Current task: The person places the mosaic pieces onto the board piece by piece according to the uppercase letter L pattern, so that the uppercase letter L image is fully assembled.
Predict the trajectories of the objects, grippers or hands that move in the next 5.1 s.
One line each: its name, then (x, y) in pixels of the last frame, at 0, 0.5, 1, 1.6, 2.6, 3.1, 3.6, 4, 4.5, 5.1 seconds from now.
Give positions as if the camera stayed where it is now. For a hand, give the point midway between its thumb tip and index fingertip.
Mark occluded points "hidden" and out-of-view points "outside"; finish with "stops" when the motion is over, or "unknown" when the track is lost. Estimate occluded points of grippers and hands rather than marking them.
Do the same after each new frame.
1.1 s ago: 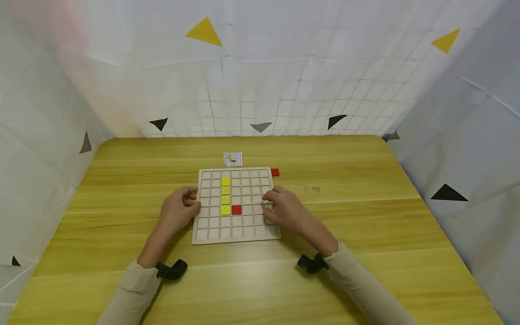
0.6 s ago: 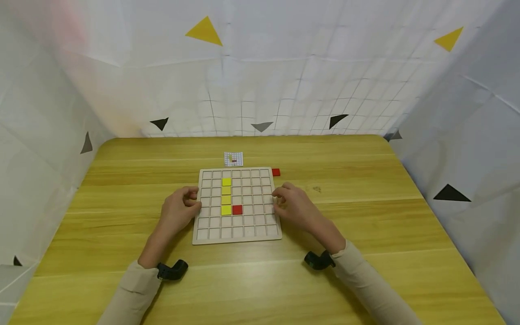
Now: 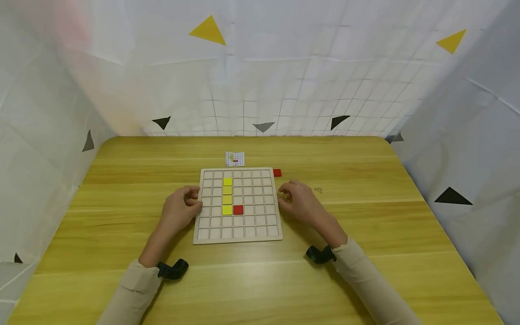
red square mosaic tile: (277, 172) (277, 172) (277, 172) (277, 172) (278, 173) (282, 173) (285, 178) (281, 183) (274, 191) (266, 196)
right hand: (285, 197) (286, 188) (286, 181) (284, 173) (280, 175) (284, 176) (286, 179) (282, 184) (276, 193) (267, 199)

